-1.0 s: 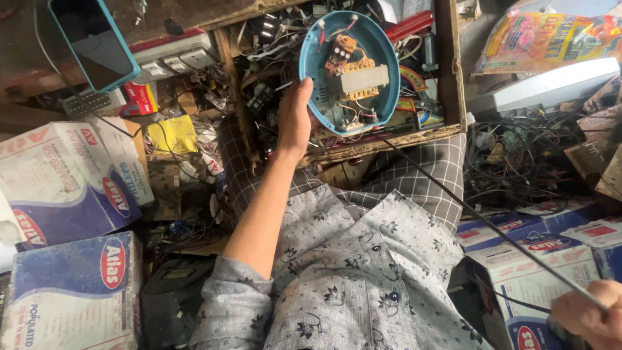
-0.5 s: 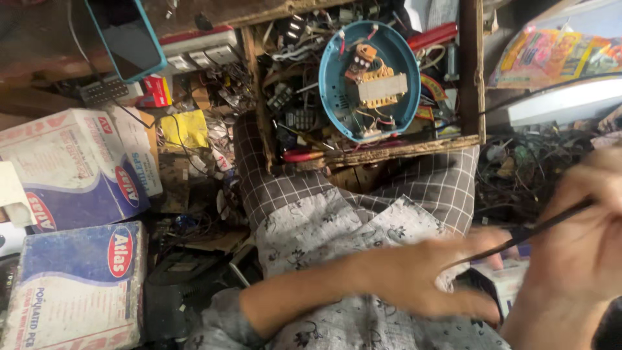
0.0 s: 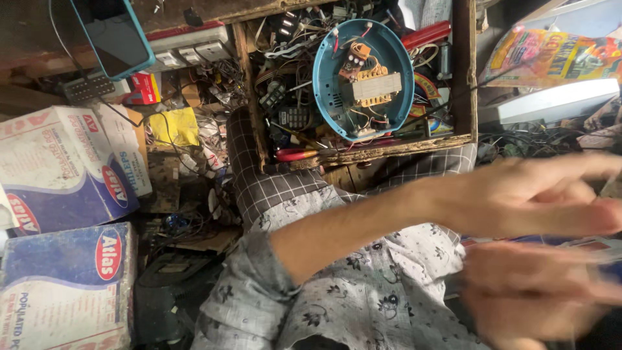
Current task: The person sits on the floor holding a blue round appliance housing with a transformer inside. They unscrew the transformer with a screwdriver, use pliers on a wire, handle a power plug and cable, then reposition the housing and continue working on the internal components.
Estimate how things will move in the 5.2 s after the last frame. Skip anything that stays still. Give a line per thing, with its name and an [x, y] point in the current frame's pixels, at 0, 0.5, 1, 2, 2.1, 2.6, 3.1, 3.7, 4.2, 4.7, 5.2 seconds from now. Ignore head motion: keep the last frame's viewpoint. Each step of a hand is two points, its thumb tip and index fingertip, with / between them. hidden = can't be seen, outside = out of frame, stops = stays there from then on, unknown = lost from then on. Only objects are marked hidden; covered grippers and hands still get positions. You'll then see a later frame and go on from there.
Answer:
black power cord with white plug: [356, 211] [178, 199] [34, 208] [208, 88] [206, 89] [200, 100] [176, 115] [223, 114] [229, 114] [233, 114] [194, 95]
left hand: [593, 236]/outside [276, 228]/[280, 215] [48, 216]/[25, 184] [220, 89]/[217, 84] [215, 91]/[216, 88] [205, 103]/[207, 99] [206, 112]/[193, 89] [246, 102]/[238, 95] [253, 102]/[246, 94] [260, 104]/[251, 92] [208, 93]/[194, 72]
right hand: [545, 258]/[527, 273] outside/[605, 269] [508, 188]/[498, 199] [459, 194]/[443, 212] [460, 193]/[444, 212] [468, 188]/[448, 206] [460, 173]/[471, 170] [270, 123]/[264, 125] [276, 119]/[268, 126] [276, 115]/[272, 124] [520, 149]/[511, 147]

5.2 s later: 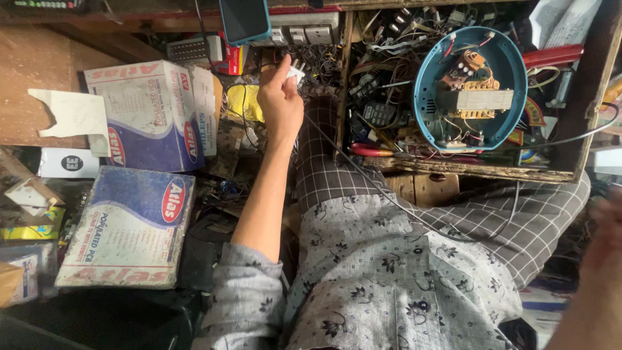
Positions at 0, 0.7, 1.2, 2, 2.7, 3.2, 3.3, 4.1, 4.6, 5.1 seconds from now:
blue round appliance housing with transformer: [470, 89] [470, 89] [470, 89] [470, 97] [557, 126] [534, 136] [534, 136] [521, 131] [515, 111] [481, 87]
black power cord with white plug: [294, 75] [312, 62] [316, 55] [341, 42] stops
left hand: [294, 76]/[287, 54] [310, 67]/[291, 66] [305, 60]/[284, 58] [395, 105]/[399, 93] [404, 145]/[409, 125] [407, 145]/[410, 131] [407, 144]/[410, 130] [398, 138]/[405, 124] [403, 122]/[411, 88] [402, 86]/[404, 61]
right hand: [620, 204]/[608, 200] [568, 254]/[555, 258] [561, 251]/[547, 254] [505, 108]/[490, 102] [544, 158]/[556, 148] [526, 163]/[539, 152] [526, 162]/[539, 151] [523, 155]/[535, 145] [526, 150]/[526, 132] [526, 109]/[505, 100]

